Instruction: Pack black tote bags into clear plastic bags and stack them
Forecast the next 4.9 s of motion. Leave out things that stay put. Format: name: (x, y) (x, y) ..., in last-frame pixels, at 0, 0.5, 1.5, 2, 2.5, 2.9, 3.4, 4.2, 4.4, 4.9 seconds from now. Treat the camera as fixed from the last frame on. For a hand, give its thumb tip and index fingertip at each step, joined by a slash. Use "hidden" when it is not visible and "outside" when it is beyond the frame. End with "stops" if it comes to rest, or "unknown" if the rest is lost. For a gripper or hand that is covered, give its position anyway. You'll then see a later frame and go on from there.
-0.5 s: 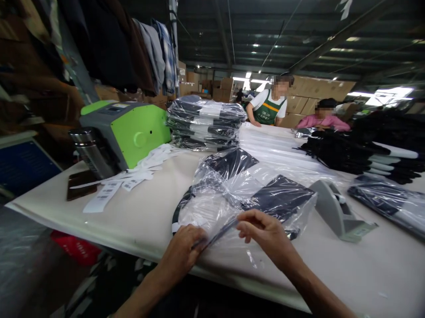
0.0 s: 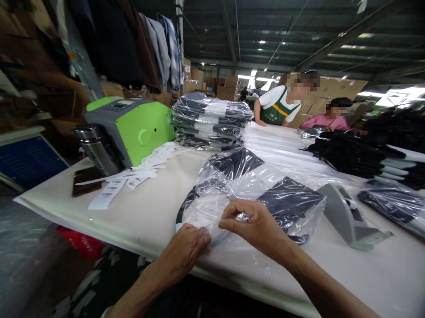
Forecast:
left hand: (209, 236)/(209, 251) (202, 253)/(205, 247) (204, 222)/(200, 227) (230, 194)/(230, 195) (230, 194)/(228, 196) (230, 195)/(229, 197) (232, 192)/(231, 194) (234, 191)/(229, 195) stops
right hand: (220, 220)/(224, 224) (231, 217)/(228, 214) (227, 190)/(226, 193) (229, 186)/(233, 191) (244, 204)/(242, 193) (260, 214)/(256, 205) (273, 232)/(266, 218) (372, 216)/(372, 222) (379, 215)/(379, 220) (392, 245)/(399, 258)

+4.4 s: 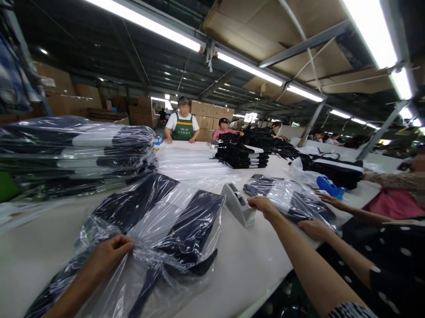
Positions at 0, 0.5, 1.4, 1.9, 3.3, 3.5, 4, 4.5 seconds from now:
black tote bags in clear plastic bag: (153, 243) (150, 244) (145, 248) (150, 246) (150, 242) (151, 240) (157, 244) (151, 241)
left hand: (135, 243)/(132, 248) (134, 243)/(131, 249) (129, 248)/(131, 248) (130, 249)/(127, 234) stops
right hand: (247, 199)/(249, 202) (256, 218)/(260, 225) (138, 247)/(142, 244) (139, 249)/(145, 228) (249, 197)/(251, 193) (257, 203)/(259, 199) (253, 204)/(259, 202) (204, 219)/(207, 214)

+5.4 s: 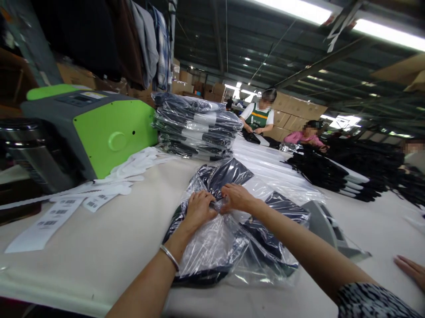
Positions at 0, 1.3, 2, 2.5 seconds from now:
black tote bags in clear plastic bag: (234, 219) (231, 218) (232, 218) (230, 230)
left hand: (214, 212)/(216, 200) (235, 217)/(233, 200) (266, 263)/(275, 242) (226, 281)/(256, 271)
right hand: (223, 210)/(222, 195) (278, 209)/(283, 201) (298, 213)/(297, 208) (311, 256)/(307, 256)

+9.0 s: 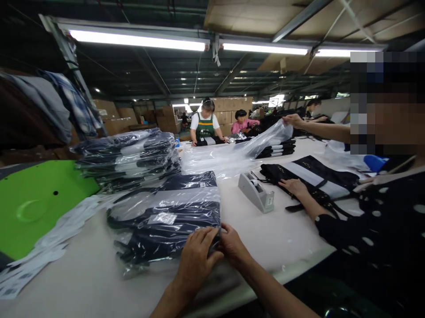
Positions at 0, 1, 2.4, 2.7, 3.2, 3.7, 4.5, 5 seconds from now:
left hand: (215, 248)/(218, 229) (207, 243)/(210, 239) (210, 238)/(217, 236) (208, 237)/(217, 235) (209, 234)/(217, 231) (218, 223)/(223, 221) (220, 225)/(223, 223) (216, 221)/(222, 221)
right hand: (212, 231)/(214, 222) (208, 239)/(215, 226) (268, 190)/(268, 189) (259, 186)/(263, 190) (274, 199)/(277, 202) (229, 216)/(231, 214) (222, 224)/(233, 222) (221, 232)/(230, 223)

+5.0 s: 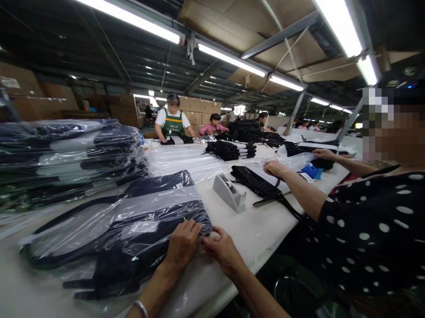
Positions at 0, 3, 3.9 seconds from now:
black tote bags in clear plastic bag: (133, 230) (134, 270) (132, 249)
left hand: (194, 229)/(201, 228) (86, 227)/(80, 207) outside

